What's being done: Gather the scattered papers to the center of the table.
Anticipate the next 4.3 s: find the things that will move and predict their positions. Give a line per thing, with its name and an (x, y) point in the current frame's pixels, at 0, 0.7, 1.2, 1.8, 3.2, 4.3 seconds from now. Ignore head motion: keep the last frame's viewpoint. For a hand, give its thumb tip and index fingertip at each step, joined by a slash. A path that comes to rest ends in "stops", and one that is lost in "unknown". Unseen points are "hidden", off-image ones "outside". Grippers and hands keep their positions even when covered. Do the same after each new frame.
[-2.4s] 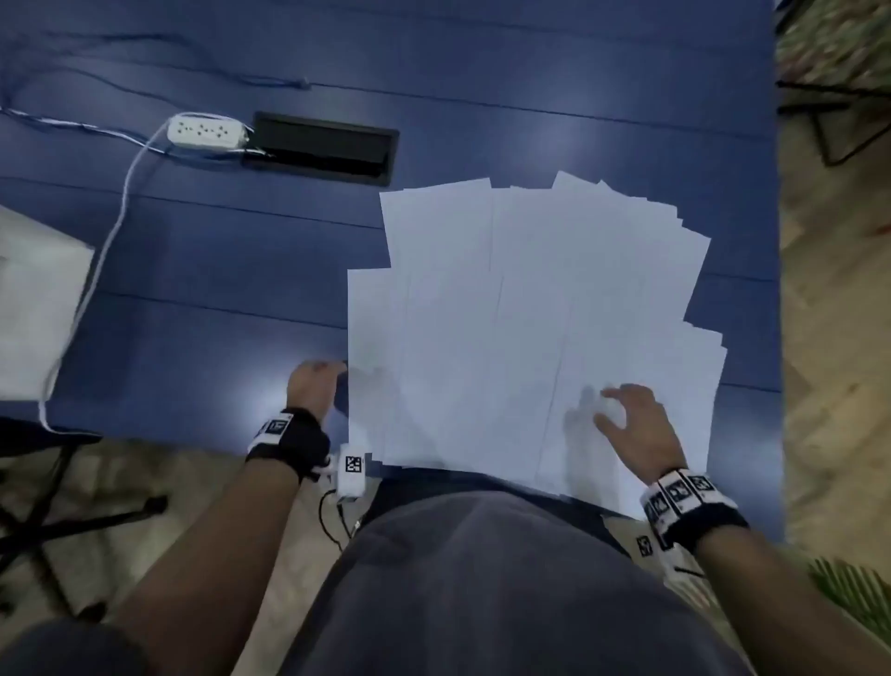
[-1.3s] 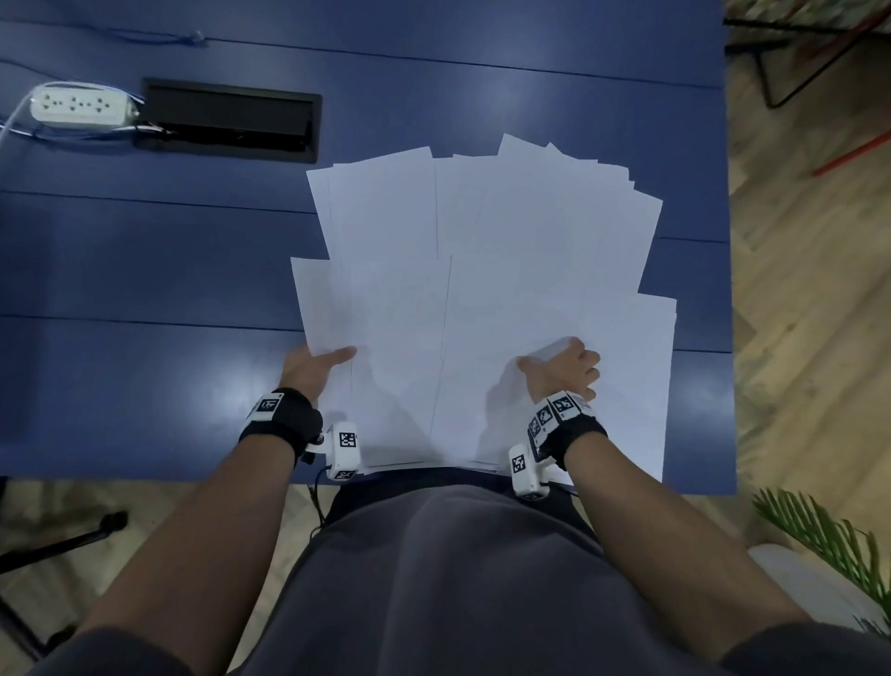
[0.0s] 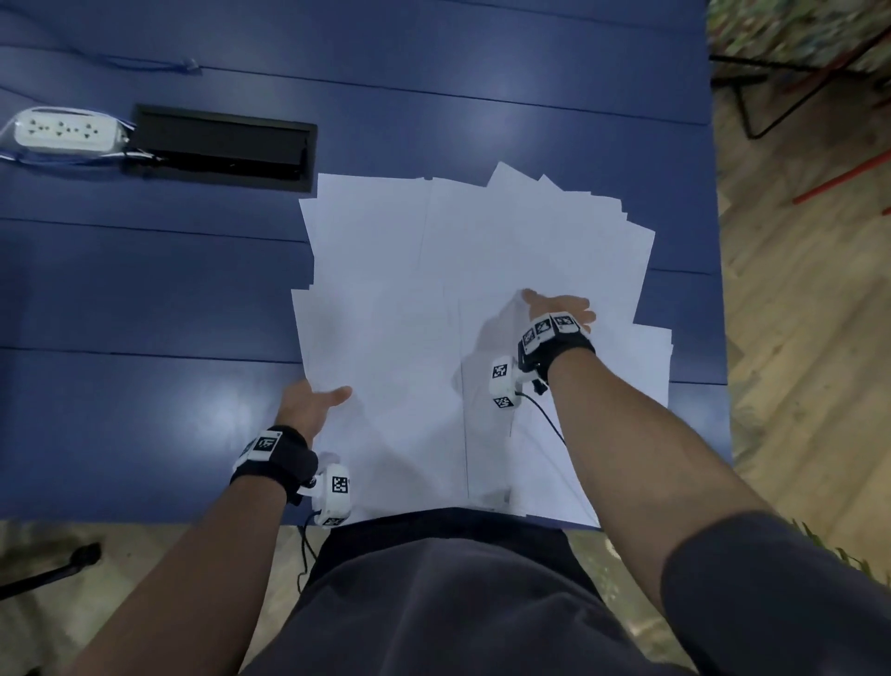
stack of white paper sheets: (471, 342) (460, 340) (451, 341) (446, 341) (483, 348) (475, 344)
right hand: (526, 292)/(578, 311) (456, 286)/(482, 284) (420, 276)/(437, 276) (508, 182)/(520, 160) (468, 355)/(490, 346) (584, 369)/(597, 356)

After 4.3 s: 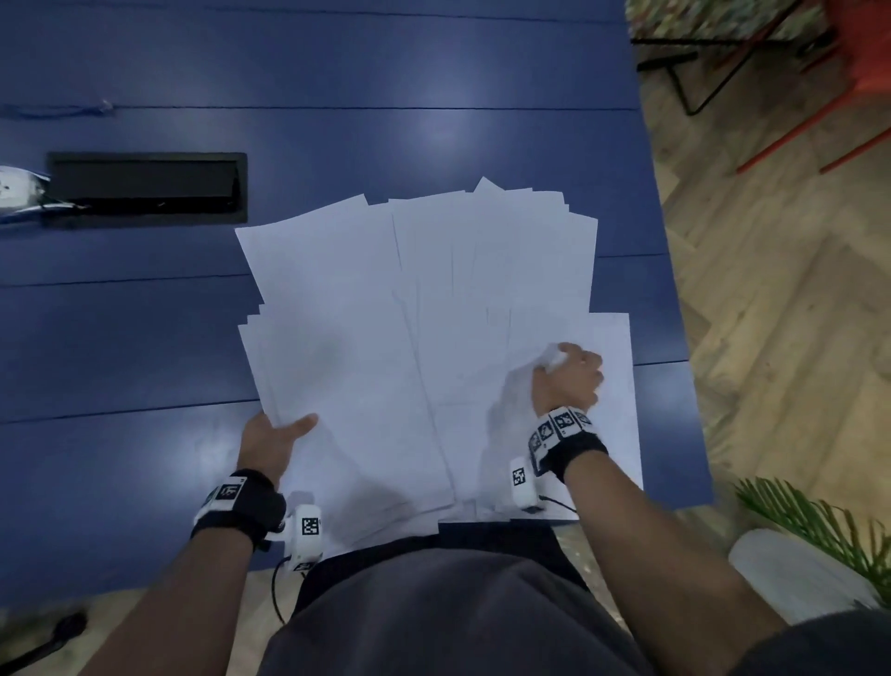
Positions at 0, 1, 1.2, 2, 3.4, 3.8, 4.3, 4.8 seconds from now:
stack of white paper sheets: (434, 357) (446, 364) (447, 365) (451, 371) (429, 363) stops
right hand: (547, 366)/(559, 352) (626, 404)/(636, 403) (642, 404)/(646, 400) (716, 362)/(732, 363) (537, 305)/(601, 296) (495, 321)/(537, 298) (509, 294)/(533, 276) (588, 422)/(614, 419)

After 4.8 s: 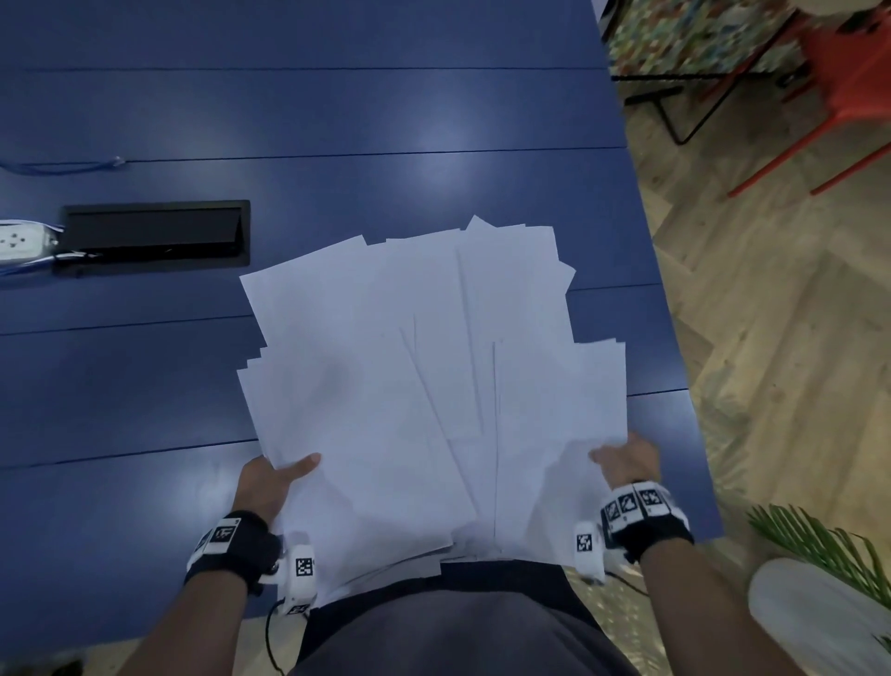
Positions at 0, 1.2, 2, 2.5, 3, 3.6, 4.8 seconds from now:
stack of white paper sheets: (426, 404) (420, 399) (406, 399) (413, 392) (414, 388) (395, 408) (393, 402)
left hand: (321, 455)/(304, 463) (319, 457)/(307, 454) (321, 456)/(308, 456) (320, 456)/(308, 453) (322, 455)/(311, 454) (259, 424)/(286, 437) (320, 464)/(311, 445)
right hand: (589, 455)/(614, 451) (565, 352)/(575, 343) (528, 318)/(548, 306) (557, 298)/(564, 292) (584, 271)/(592, 245) (422, 415)/(448, 380) (443, 364)/(459, 357)

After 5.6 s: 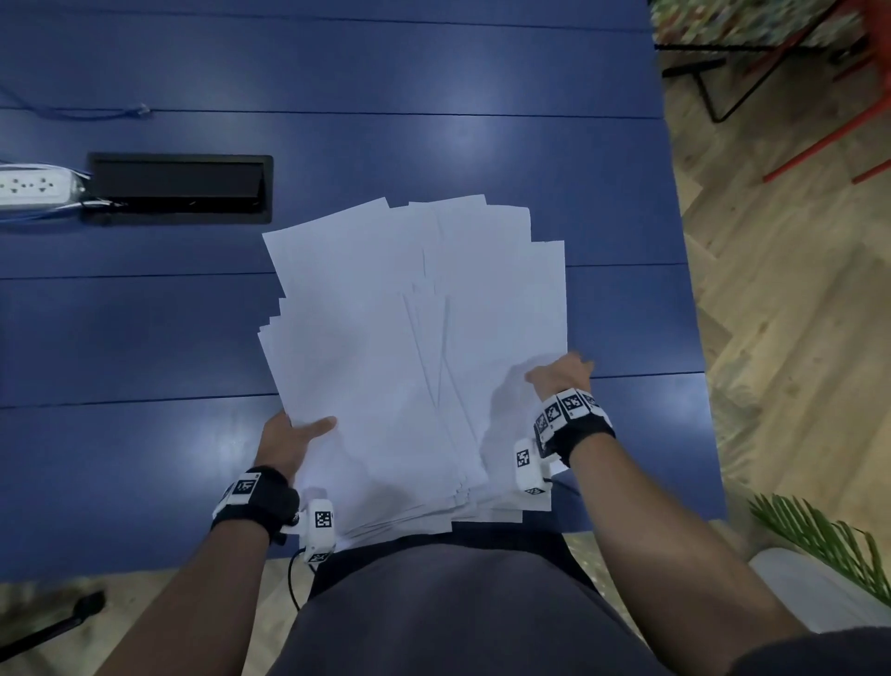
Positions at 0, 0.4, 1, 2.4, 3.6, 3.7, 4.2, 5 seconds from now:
stack of white paper sheets: (415, 362) (411, 365) (409, 364) (407, 364) (397, 367) (396, 367) (399, 405) (399, 365)
left hand: (336, 421)/(326, 404) (337, 421)/(327, 403) (337, 420)/(327, 401) (337, 419)/(325, 401) (338, 420)/(329, 405) (338, 419)/(329, 404) (287, 381)/(301, 400) (331, 417)/(316, 414)
right hand: (540, 379)/(566, 368) (522, 382)/(534, 378) (547, 396)/(561, 382) (514, 375)/(531, 378) (658, 296)/(664, 290) (639, 300)/(641, 283) (485, 421)/(483, 399) (561, 307)/(549, 280)

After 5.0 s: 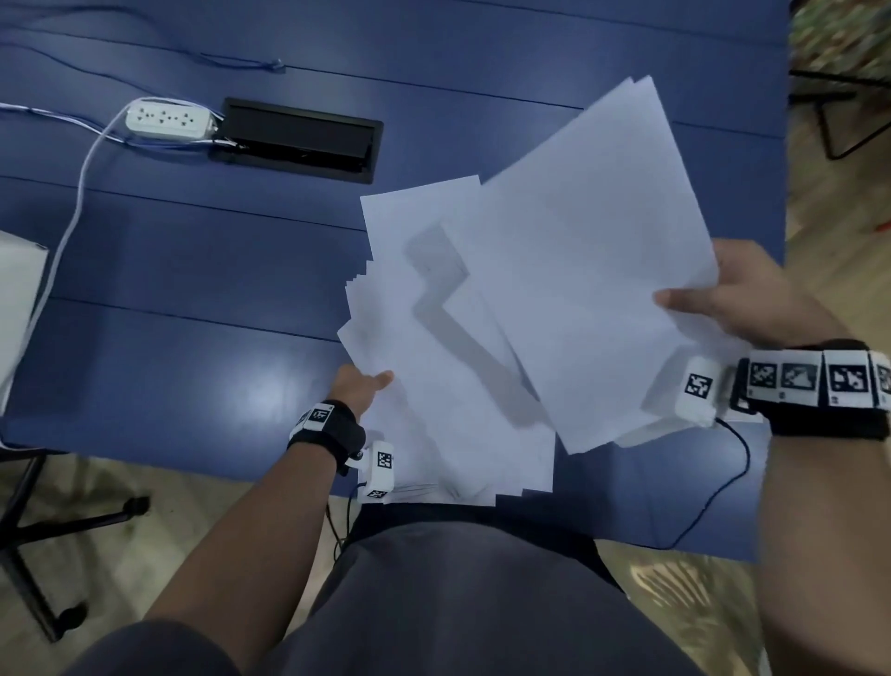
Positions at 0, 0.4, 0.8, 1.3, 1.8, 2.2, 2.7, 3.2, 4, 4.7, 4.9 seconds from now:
stack of white paper sheets: (473, 334) (452, 351) (452, 345) (456, 343) (464, 340) (456, 343) (456, 342) (456, 342) (466, 332) (452, 341) (450, 341)
left hand: (393, 376)/(378, 370) (396, 361)/(386, 364) (401, 362)/(386, 363) (414, 355)/(394, 356) (420, 351)/(400, 358) (408, 394)/(400, 371) (407, 374)/(399, 356) (402, 379)/(393, 360) (405, 394)/(400, 368) (405, 380)/(399, 363) (404, 381)/(397, 365)
right hand: (659, 300)/(653, 270) (506, 347)/(509, 315) (529, 386)/(527, 374) (528, 391)/(523, 373) (530, 387)/(534, 373) (536, 356)/(555, 350) (552, 338)/(555, 342) (590, 333)/(588, 349) (648, 282)/(660, 255) (520, 269)/(552, 265) (506, 244)/(538, 248)

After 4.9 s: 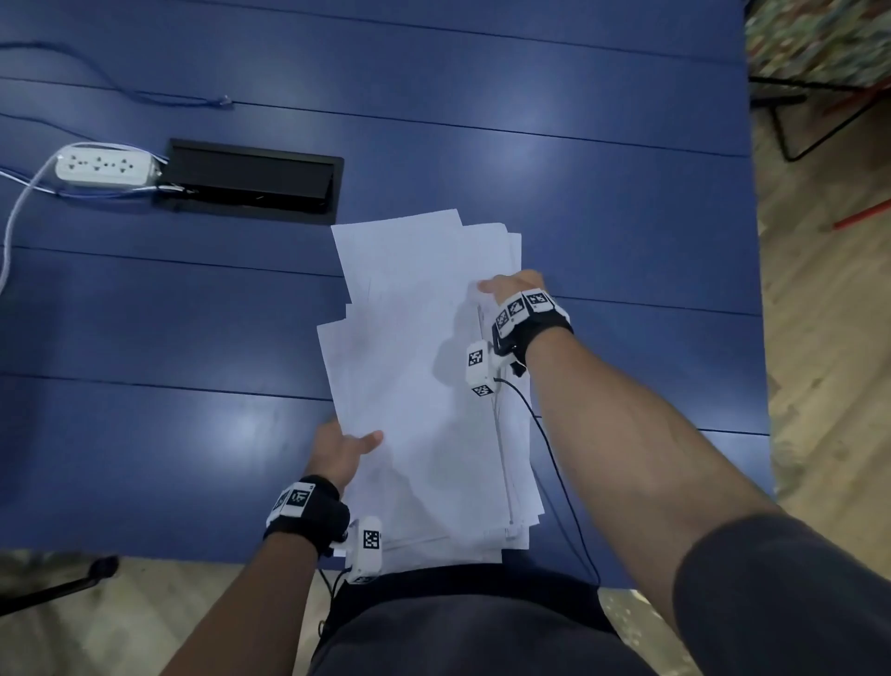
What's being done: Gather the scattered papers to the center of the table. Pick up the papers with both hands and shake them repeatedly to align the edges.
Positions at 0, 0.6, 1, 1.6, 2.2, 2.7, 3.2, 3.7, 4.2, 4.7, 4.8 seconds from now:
stack of white paper sheets: (429, 390) (429, 387) (444, 375) (485, 360) (436, 423) (462, 332) (525, 254) (530, 256) (525, 240) (527, 244) (527, 251)
left hand: (383, 437)/(375, 418) (380, 442)/(377, 428) (381, 439)/(378, 423) (387, 431)/(386, 421) (395, 438)/(390, 416) (403, 389)/(402, 360) (450, 307)/(438, 285) (459, 287)/(452, 249) (463, 295)/(455, 265) (460, 300)/(455, 255) (464, 301)/(460, 254)
right hand: (481, 286)/(514, 285) (467, 280)/(494, 269) (536, 198)/(553, 192) (589, 269)/(592, 253) (485, 385)/(501, 373) (529, 374)/(532, 347) (569, 311)/(593, 286) (585, 288)/(604, 252) (565, 293)/(577, 262) (584, 294)/(599, 260) (572, 300)/(588, 265)

